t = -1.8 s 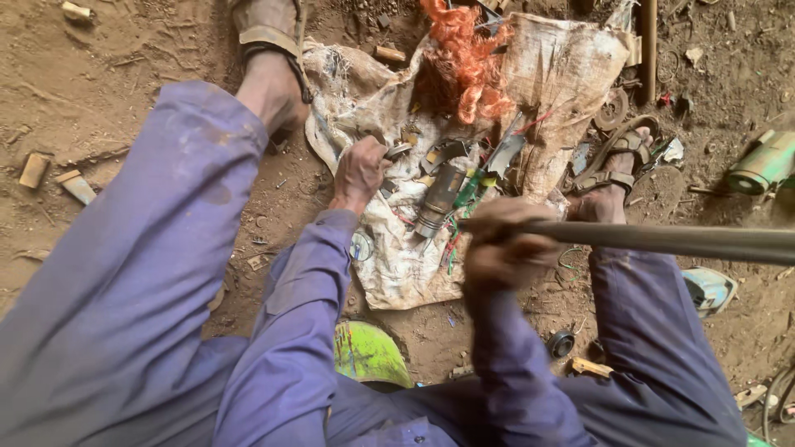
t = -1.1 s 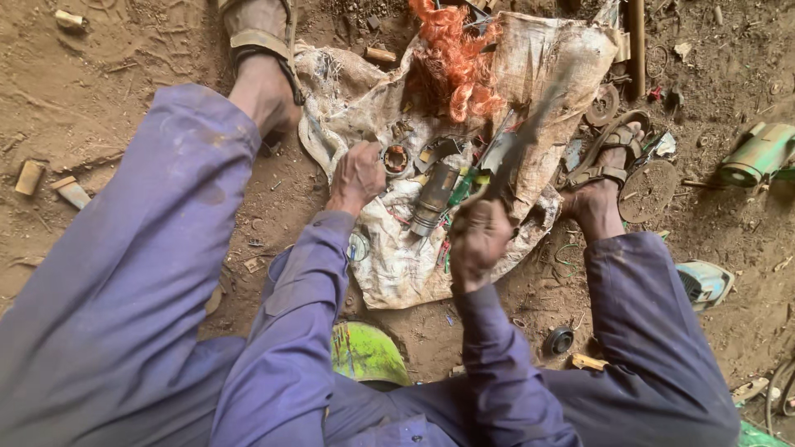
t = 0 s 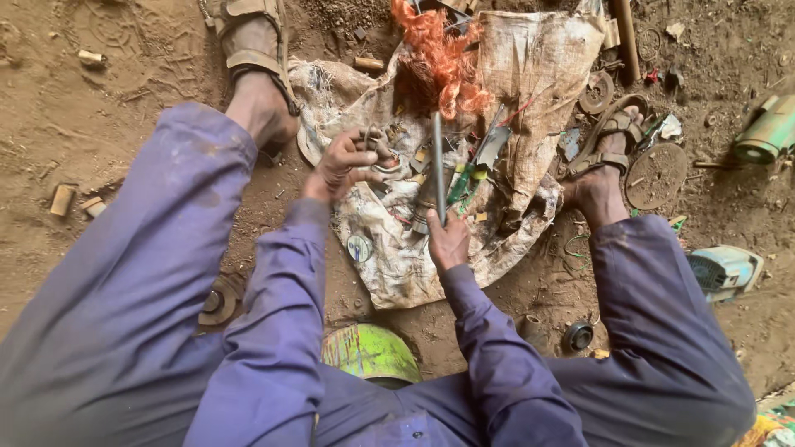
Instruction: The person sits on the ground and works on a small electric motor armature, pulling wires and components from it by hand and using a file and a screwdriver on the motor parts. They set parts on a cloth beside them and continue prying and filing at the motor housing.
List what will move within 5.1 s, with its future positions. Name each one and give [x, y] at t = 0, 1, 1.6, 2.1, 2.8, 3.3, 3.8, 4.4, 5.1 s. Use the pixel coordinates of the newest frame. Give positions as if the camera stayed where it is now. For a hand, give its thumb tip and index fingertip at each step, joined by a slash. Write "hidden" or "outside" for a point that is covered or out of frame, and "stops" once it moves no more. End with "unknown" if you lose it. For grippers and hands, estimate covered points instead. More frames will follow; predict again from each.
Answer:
long steel chisel rod: [439, 174] [440, 187] [452, 182] [457, 189] [470, 162] [425, 151] [394, 160] [455, 124] [518, 155]
small round motor stator with copper windings: [385, 160] [383, 161] [384, 166] [397, 179] [381, 166] stops
left hand: [380, 144]/[385, 124] [361, 208]/[348, 201] [389, 165]/[395, 140] [412, 195]/[415, 164] [391, 164]/[390, 151] [382, 167]/[382, 159] [377, 164]/[378, 158] stops
right hand: [426, 198]/[431, 221] [424, 206]/[428, 217] [447, 210]/[450, 217] [449, 217]/[451, 218] [460, 178]/[440, 192] [430, 186]/[423, 206] [403, 195]/[402, 206] [446, 184]/[434, 197] [445, 203]/[424, 201]

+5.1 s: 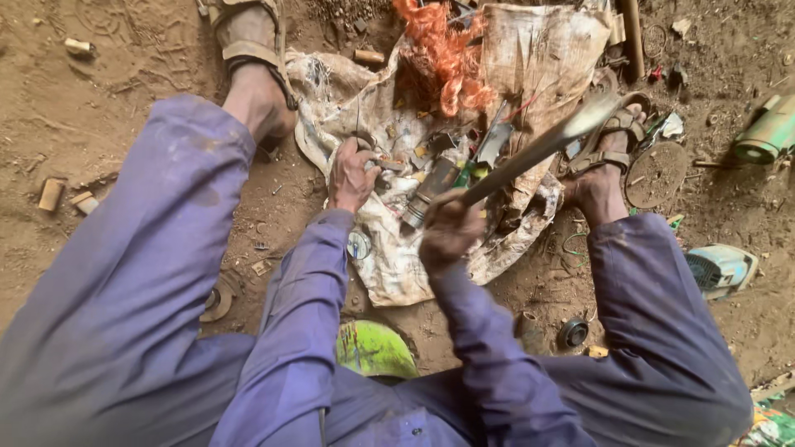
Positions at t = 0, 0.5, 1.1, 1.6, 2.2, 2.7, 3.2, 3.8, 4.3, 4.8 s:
long steel chisel rod: [528, 155] [484, 128] [482, 189] [486, 213] stops
small round motor stator with copper windings: [389, 163] [391, 162] [389, 166] [482, 222] [493, 320] [486, 317] [463, 288] [420, 237] [443, 286] [477, 325]
thin C-shaped metal strip: hidden hidden hidden hidden hidden [468, 278] [486, 289] hidden hidden [422, 329]
left hand: [385, 164]/[377, 154] [380, 157]/[377, 149] [400, 173]/[393, 145] [467, 242]/[475, 197] [484, 353]/[492, 287] [473, 350]/[484, 287] [460, 311]/[472, 254] [418, 264]/[430, 198] [440, 328]/[456, 247] [463, 359]/[484, 283]
right hand: [451, 201]/[429, 199] [445, 193]/[427, 194] [458, 210]/[449, 225] [472, 265]/[494, 199] [484, 360]/[512, 295] [502, 341]/[519, 303] [524, 336]/[538, 337] [490, 303]/[492, 310] [444, 319]/[471, 272] [458, 339]/[511, 304]

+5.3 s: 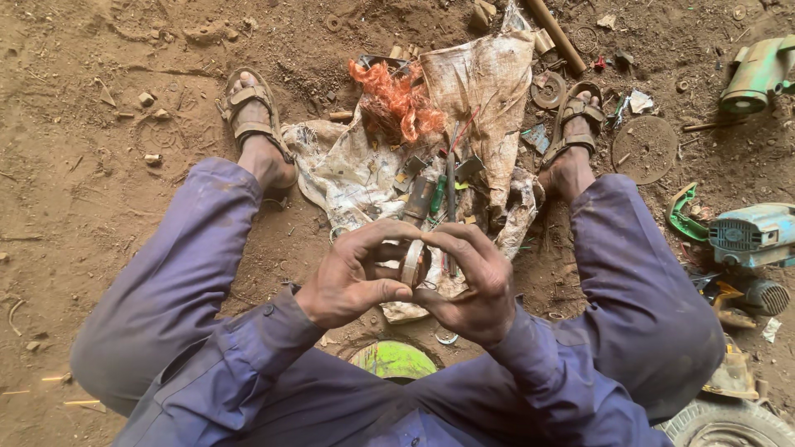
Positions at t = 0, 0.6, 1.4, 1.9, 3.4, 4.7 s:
long steel chisel rod: [451, 199] [451, 199] [451, 199] [451, 199] [442, 139] [369, 190]
small round motor stator with copper windings: [415, 264] [420, 272] [404, 246] [366, 194] [384, 188] [374, 190]
left hand: [408, 293]/[422, 241] [421, 305]/[423, 243] [403, 270]/[406, 224] [364, 189]/[362, 190] [377, 190]/[375, 188] [374, 186]/[373, 194]
right hand: [408, 289]/[427, 236] [421, 289]/[426, 245] [399, 272]/[403, 222] [445, 199]/[453, 203] [431, 198]/[422, 215] [383, 220]/[391, 225]

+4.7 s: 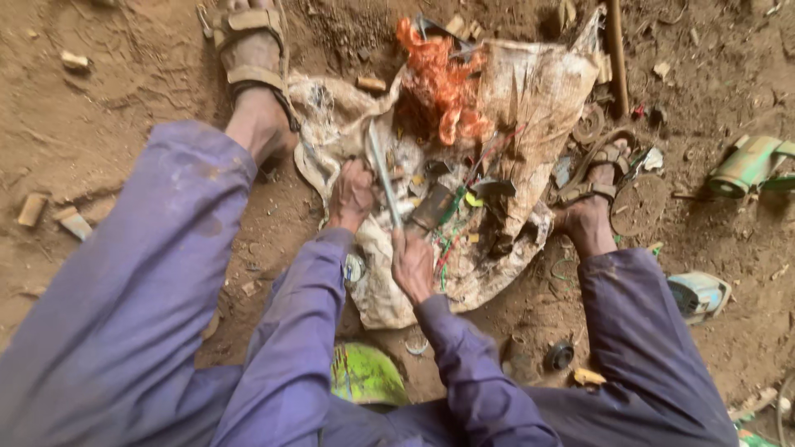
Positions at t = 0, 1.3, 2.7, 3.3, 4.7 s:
long steel chisel rod: [386, 186] [466, 159] [563, 283] stops
small round motor stator with copper windings: [376, 174] [390, 179] [488, 314] [481, 318] [499, 368]
thin metal ring: hidden hidden hidden [608, 351] [415, 304]
thin black wire: hidden hidden hidden [413, 295] [434, 305]
left hand: [377, 169]/[374, 178] [374, 179]/[378, 171] [484, 347]/[478, 276] [492, 368]/[486, 290] [493, 405]/[501, 337]
right hand: [393, 224]/[396, 228] [438, 222]/[429, 207] [470, 358]/[504, 295] [560, 355]/[595, 326] [485, 403]/[519, 347]

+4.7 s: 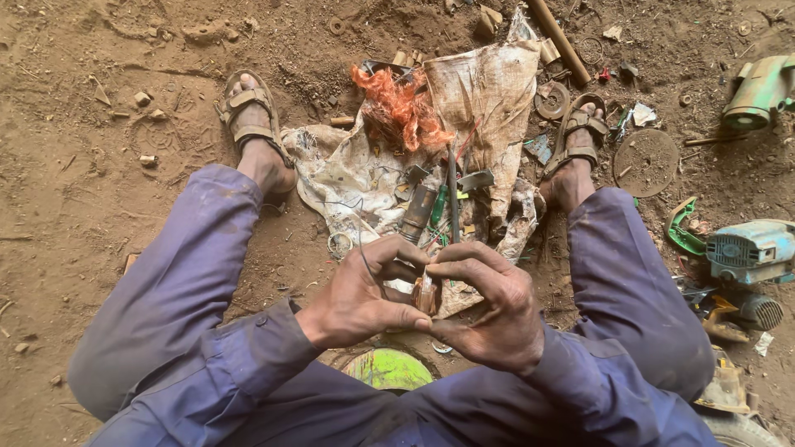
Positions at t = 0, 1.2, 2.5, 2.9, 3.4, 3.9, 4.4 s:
thin black wire: [361, 248] hidden [372, 212] [371, 215] [385, 251] [466, 361] [395, 299]
left hand: [427, 325]/[433, 271] [430, 306]/[434, 256] [430, 338]/[440, 283] [428, 336]/[438, 283] [428, 317]/[429, 258] [427, 314]/[428, 259] [424, 296]/[423, 269]
right hand: [419, 324]/[431, 267] [425, 316]/[429, 253] [424, 338]/[427, 276] [425, 339]/[427, 275] [421, 325]/[431, 251] [444, 316]/[434, 252] [443, 330]/[424, 265]

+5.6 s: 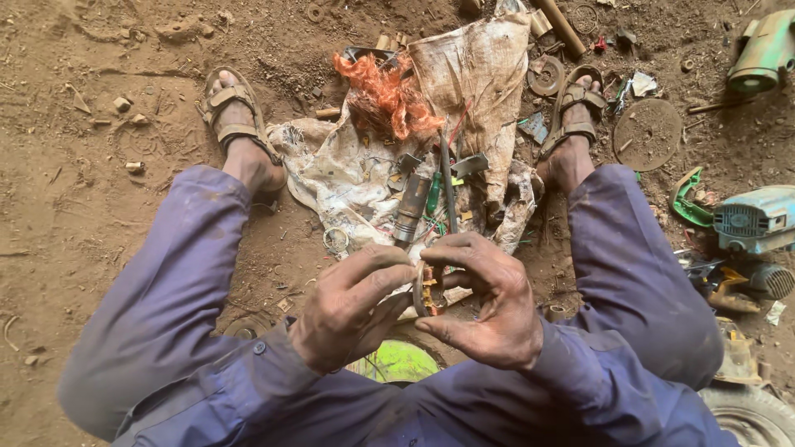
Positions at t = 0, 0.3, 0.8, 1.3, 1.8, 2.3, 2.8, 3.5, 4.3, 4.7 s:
long steel chisel rod: [447, 190] [447, 190] [447, 190] [447, 190] [447, 190] [441, 191] [390, 213] [386, 169] [371, 156] [377, 168]
small round motor stator with copper windings: [427, 289] [437, 284] [443, 283] [438, 240] [389, 215] [375, 199] stops
thin black wire: [375, 354] [356, 348] [315, 330] hidden hidden hidden hidden hidden hidden hidden
left hand: [410, 300]/[413, 271] [405, 285]/[408, 270] [390, 270]/[401, 263] [320, 230]/[323, 221] [379, 220]/[378, 199] [381, 218]/[363, 181] [384, 206]/[357, 172] [388, 203]/[356, 170] [389, 202]/[351, 169] [387, 199]/[349, 167]
right hand: [419, 327]/[422, 252] [420, 315]/[432, 247] [424, 301]/[444, 248] [417, 245]/[441, 226] [381, 219]/[401, 214] [440, 219]/[454, 206] [418, 238]/[424, 251] [418, 227]/[412, 215] [418, 217]/[416, 205] [421, 219]/[423, 208]

